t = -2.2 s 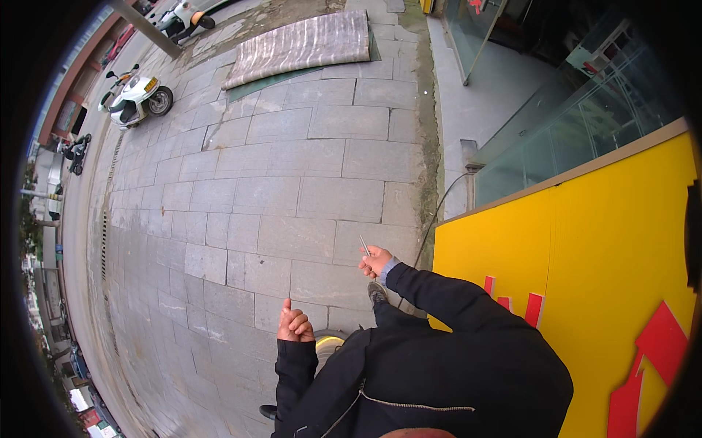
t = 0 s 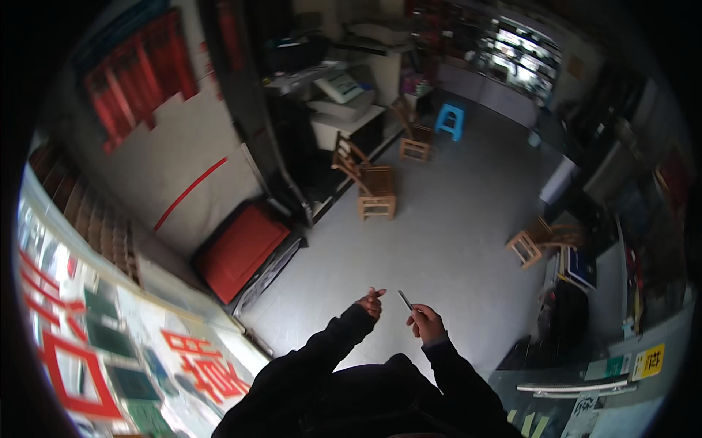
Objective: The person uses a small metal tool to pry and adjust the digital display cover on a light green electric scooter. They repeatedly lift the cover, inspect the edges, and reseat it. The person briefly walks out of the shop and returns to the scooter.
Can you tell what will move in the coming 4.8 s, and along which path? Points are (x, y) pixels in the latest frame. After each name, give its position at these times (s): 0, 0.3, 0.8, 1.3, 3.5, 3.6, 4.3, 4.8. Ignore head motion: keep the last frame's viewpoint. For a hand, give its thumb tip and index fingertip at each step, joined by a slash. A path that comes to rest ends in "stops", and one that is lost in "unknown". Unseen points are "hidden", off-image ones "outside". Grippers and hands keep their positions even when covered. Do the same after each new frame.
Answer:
small slim metal tool: (406, 301) (374, 209) (322, 98) (280, 79) hidden hidden hidden hidden
left hand: (367, 295)/(380, 294) (314, 240)/(332, 240) (298, 208)/(295, 203) (257, 208)/(260, 204) outside outside outside unknown
right hand: (412, 314)/(409, 310) (381, 222)/(377, 213) (327, 109)/(323, 107) (280, 87)/(282, 86) outside outside outside unknown

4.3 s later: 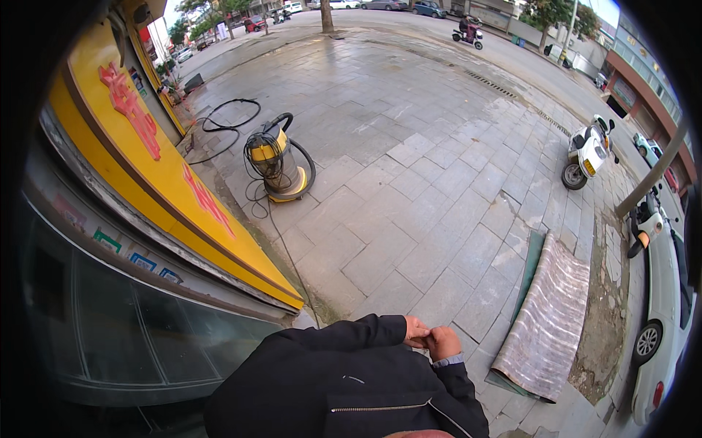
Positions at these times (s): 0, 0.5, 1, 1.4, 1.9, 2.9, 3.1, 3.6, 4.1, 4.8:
left hand: (430, 331)/(434, 337) (389, 205)/(393, 206) (372, 129)/(377, 128) (344, 94)/(346, 97) (312, 81)/(315, 84) (234, 99)/(234, 101) (215, 105)/(215, 107) (175, 128)/(176, 131) (141, 154)/(143, 155) (115, 179)/(116, 179)
right hand: (426, 336)/(432, 337) (388, 202)/(388, 198) (372, 124)/(372, 121) (345, 91)/(346, 89) (312, 81)/(313, 78) (234, 95)/(231, 96) (215, 102)/(214, 102) (176, 125)/(175, 126) (142, 149)/(140, 150) (114, 176)/(114, 176)

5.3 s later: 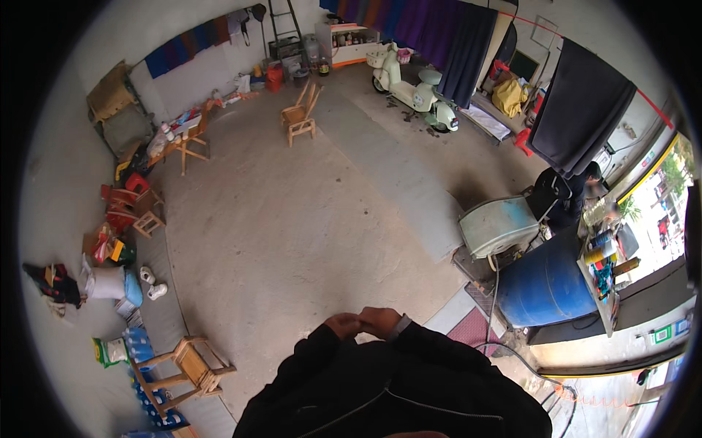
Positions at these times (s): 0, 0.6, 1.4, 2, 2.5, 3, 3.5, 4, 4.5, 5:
small clear plastic bag: hidden hidden hidden hidden hidden hidden (400, 101) (371, 82) (384, 62) (394, 64)
left hand: (357, 324)/(359, 319) (344, 167)/(347, 169) (355, 72)/(357, 81) (346, 65)/(349, 68) (343, 82)/(346, 84) (356, 97)/(358, 98) (358, 92)/(357, 93) (362, 82)/(362, 85) (378, 74)/(378, 77) (392, 61)/(391, 64)
right hand: (356, 329)/(355, 322) (343, 168)/(342, 163) (354, 73)/(354, 74) (346, 61)/(348, 63) (358, 79)/(359, 82) (401, 103)/(403, 107) (400, 101)/(399, 103) (372, 81)/(371, 82) (386, 62)/(385, 63) (394, 47)/(399, 47)

